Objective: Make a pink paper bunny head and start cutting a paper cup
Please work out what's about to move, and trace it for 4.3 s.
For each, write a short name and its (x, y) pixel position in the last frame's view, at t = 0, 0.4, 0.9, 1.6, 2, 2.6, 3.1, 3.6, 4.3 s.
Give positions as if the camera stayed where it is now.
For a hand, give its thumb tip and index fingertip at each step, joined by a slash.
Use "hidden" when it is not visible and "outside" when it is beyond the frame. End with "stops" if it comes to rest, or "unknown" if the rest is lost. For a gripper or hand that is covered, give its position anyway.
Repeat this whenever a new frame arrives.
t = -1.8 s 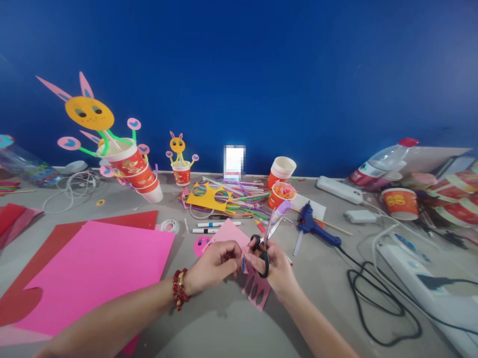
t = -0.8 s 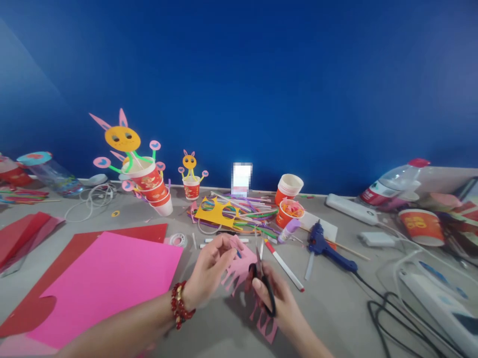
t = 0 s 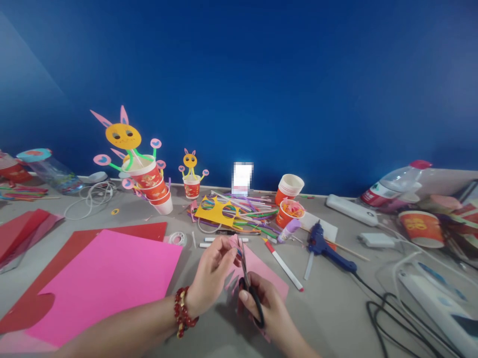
small pink and blue paper ear: (239, 253) (238, 252) (238, 252) (236, 253) (236, 253) (236, 253) (236, 253) (237, 255) (240, 263)
left hand: (239, 246)/(236, 255) (239, 247)/(237, 253) (238, 246)/(236, 254) (237, 245)/(232, 256) (237, 244)/(233, 254) (237, 243)/(236, 253) (237, 244)/(235, 253) (236, 247)/(232, 255) (239, 258)/(235, 263)
right hand: (239, 292)/(244, 298) (238, 290)/(246, 299) (239, 291)/(246, 298) (238, 291)/(250, 298) stops

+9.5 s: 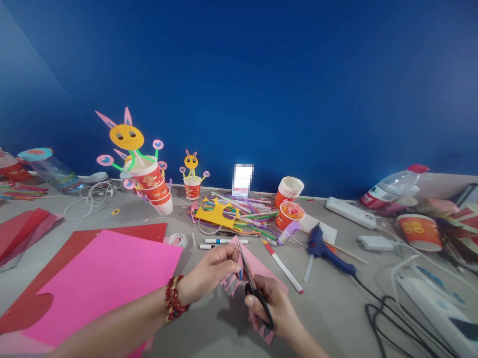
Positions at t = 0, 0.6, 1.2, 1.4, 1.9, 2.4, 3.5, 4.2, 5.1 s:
black-handled scissors: (251, 279) (257, 276) (270, 270) (265, 274) (270, 272) (258, 275) (251, 279) stops
small pink and blue paper ear: (241, 272) (241, 268) (252, 281) (250, 282) (253, 286) (245, 266) stops
left hand: (240, 266)/(236, 270) (241, 263)/(237, 266) (256, 277)/(248, 278) (253, 280)/(249, 279) (249, 284)/(249, 289) (241, 270)/(236, 271) (238, 270)/(233, 269) (240, 271)/(234, 269) (245, 269)/(234, 271)
right hand: (246, 299)/(254, 301) (250, 290)/(259, 294) (250, 284)/(255, 290) (246, 292)/(254, 292) (249, 284)/(258, 287) (251, 288)/(256, 292) (248, 298)/(258, 301) (247, 298)/(255, 301) (250, 295)/(254, 297)

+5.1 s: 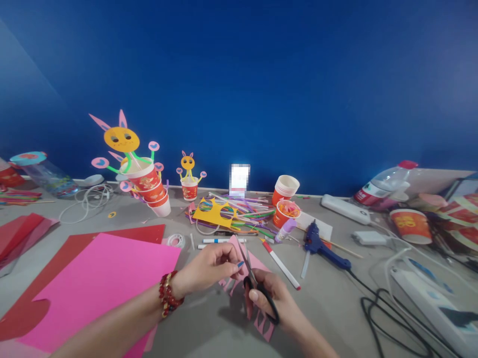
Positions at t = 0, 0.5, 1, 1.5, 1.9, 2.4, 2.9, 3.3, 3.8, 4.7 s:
black-handled scissors: (252, 275) (249, 276) (249, 276) (248, 277) (261, 266) (260, 269) (258, 281) (261, 290) (261, 295) (255, 293)
small pink and blue paper ear: (240, 265) (239, 262) (238, 264) (238, 264) (238, 260) (224, 246) (206, 258) (226, 275) (250, 265) (248, 267)
left hand: (242, 267)/(232, 269) (236, 268)/(231, 267) (235, 269)/(230, 267) (235, 269)/(230, 268) (238, 262)/(235, 266) (224, 243)/(221, 249) (203, 263)/(202, 269) (222, 276)/(221, 280) (249, 267)/(246, 264) (207, 273)/(205, 261)
right hand: (248, 292)/(252, 294) (245, 296)/(251, 298) (244, 296)/(255, 298) (244, 296)/(259, 296) (252, 278)/(261, 282) (249, 271)/(264, 277) (262, 289)/(270, 289) (269, 302)/(276, 301) (272, 318)/(277, 309) (253, 318)/(258, 309)

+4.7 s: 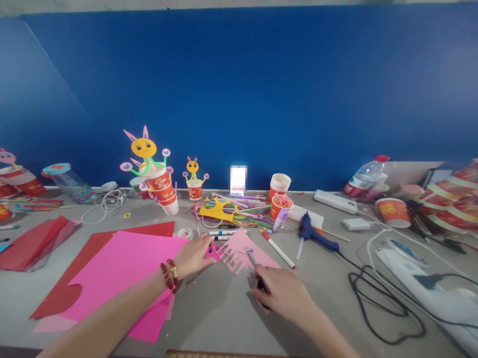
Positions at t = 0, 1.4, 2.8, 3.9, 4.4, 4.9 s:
magenta paper bunny face: (214, 252) (235, 273) (245, 261) (260, 229) (248, 231) (233, 266)
purple glue stick: (279, 220) (279, 220) (271, 224) (297, 225) (290, 229) hidden
purple glue stick cap: (284, 212) (284, 212) (268, 219) (255, 221) (258, 235) (258, 235)
left hand: (214, 257)/(212, 248) (245, 291)/(250, 270) (242, 263)/(248, 260) (261, 233)/(254, 237) (251, 232)/(251, 241) (225, 263)/(240, 253)
right hand: (255, 290)/(259, 283) (236, 291)/(241, 294) (267, 228)/(268, 224) (295, 221)/(292, 222) (287, 229)/(286, 219) unknown

